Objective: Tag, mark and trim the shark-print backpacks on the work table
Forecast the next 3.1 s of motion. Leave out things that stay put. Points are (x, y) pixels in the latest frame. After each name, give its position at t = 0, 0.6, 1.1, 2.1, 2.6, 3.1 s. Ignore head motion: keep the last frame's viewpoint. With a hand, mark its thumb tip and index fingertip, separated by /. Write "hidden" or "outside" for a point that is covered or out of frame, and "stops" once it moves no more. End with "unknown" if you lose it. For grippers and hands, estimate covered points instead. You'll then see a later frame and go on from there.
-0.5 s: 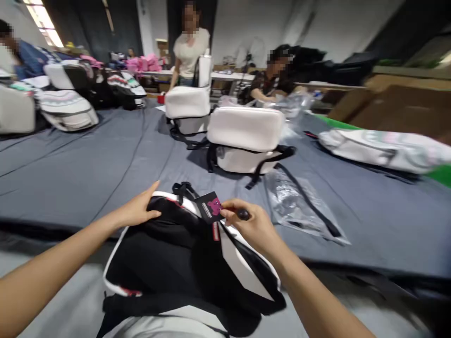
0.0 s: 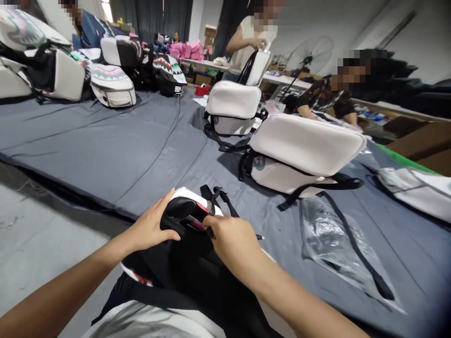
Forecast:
white shark-print backpack with black back: (197, 258) (196, 258) (197, 251) (182, 102) outside hidden
small green and black hand tool: (256, 238) (229, 226) (251, 233) (243, 151) (295, 185) (375, 322)
left hand: (179, 234)/(174, 189) (177, 234)/(171, 188) (170, 220)/(164, 189) unknown
right hand: (216, 231)/(204, 229) (190, 224)/(183, 221) (211, 235)/(202, 230) (213, 123)/(205, 126) (282, 171)/(264, 178) (379, 305)/(361, 324)

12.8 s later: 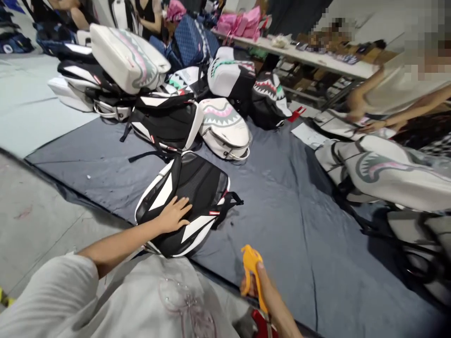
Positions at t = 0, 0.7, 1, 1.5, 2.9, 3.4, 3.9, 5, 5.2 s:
orange air blow gun: (252, 266) (199, 209) (215, 187) (191, 220) (260, 231) (239, 260) (205, 300) (201, 264) (203, 266)
white shark-print backpack with black back: (183, 204) (168, 204) (167, 202) (172, 198) (188, 207) (198, 220) (185, 210) (196, 204) (196, 204)
left hand: (188, 223)/(192, 208) (163, 217)/(164, 205) (164, 217)/(168, 205) (153, 199)/(158, 206) (182, 222)/(186, 223) (218, 251)/(219, 227) (144, 202)/(148, 203) (165, 202)/(169, 213) (156, 198)/(163, 212)
right hand: (252, 257)/(239, 268) (203, 198)/(208, 205) (216, 185)/(217, 195) (198, 203)/(204, 211) (257, 242)/(257, 250) (238, 263)/(235, 278) (204, 302)/(197, 310) (197, 268)/(203, 266) (198, 270)/(204, 265)

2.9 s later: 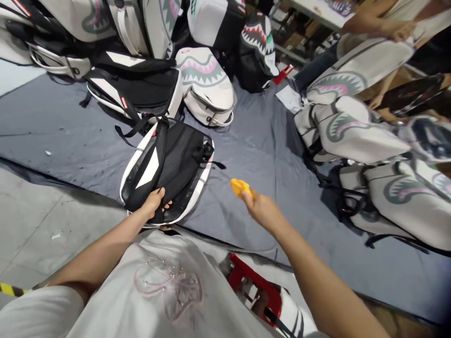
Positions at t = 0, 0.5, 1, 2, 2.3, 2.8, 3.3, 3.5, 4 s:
orange air blow gun: (240, 188) (219, 214) (189, 249) (186, 222) (188, 224) (191, 227) (165, 247) (163, 246) hidden
white shark-print backpack with black back: (168, 171) (171, 174) (168, 172) (177, 165) (176, 165) (179, 162) (178, 161) (176, 161) (192, 156)
left hand: (166, 188)/(170, 189) (200, 210)/(201, 188) (120, 171)/(125, 172) (145, 170)/(150, 181) (134, 166)/(143, 180) (133, 165)/(151, 175) (143, 166)/(162, 178) (148, 183)/(152, 179) (194, 191)/(203, 178)
right hand: (237, 197)/(237, 204) (218, 217)/(215, 229) (188, 251)/(183, 258) (182, 226)/(188, 224) (184, 228)/(189, 224) (187, 230)/(188, 230) (159, 257)/(161, 253) (160, 250)/(160, 249) unknown

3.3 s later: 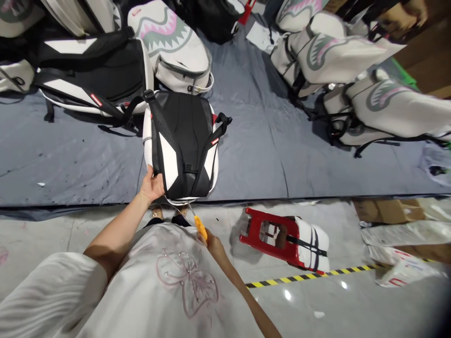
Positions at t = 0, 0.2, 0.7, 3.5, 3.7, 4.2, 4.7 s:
orange air blow gun: (200, 227) (198, 227) hidden (236, 169) (219, 212) (221, 184) (217, 188)
white shark-print backpack with black back: (181, 146) (181, 146) (195, 135) (194, 154) (191, 159) (195, 157) (206, 159)
left hand: (149, 163)/(172, 168) (163, 178)/(163, 173) (208, 168)/(213, 153) (194, 137)/(191, 147) (197, 137)/(195, 146) (206, 139)/(201, 149) (213, 136)/(203, 145)

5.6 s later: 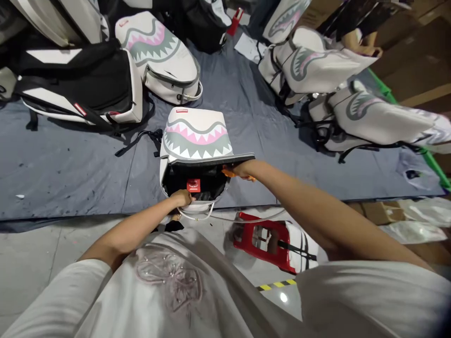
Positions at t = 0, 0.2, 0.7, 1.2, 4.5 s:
orange air blow gun: (231, 172) (228, 184) (235, 207) (253, 210) hidden
white shark-print backpack with black back: (196, 157) (197, 160) (202, 161) (221, 159) (297, 160)
white shark-print backpack with black back: (79, 86) (79, 86) (79, 86) (79, 86) (187, 171)
left hand: (197, 201)/(194, 199) (192, 202)/(189, 200) (165, 185)/(163, 177) (193, 167)/(185, 156) (145, 162)/(164, 171)
right hand: (220, 171)/(229, 174) (223, 178)/(238, 184) (225, 198)/(238, 205) (255, 205)/(262, 219) unknown

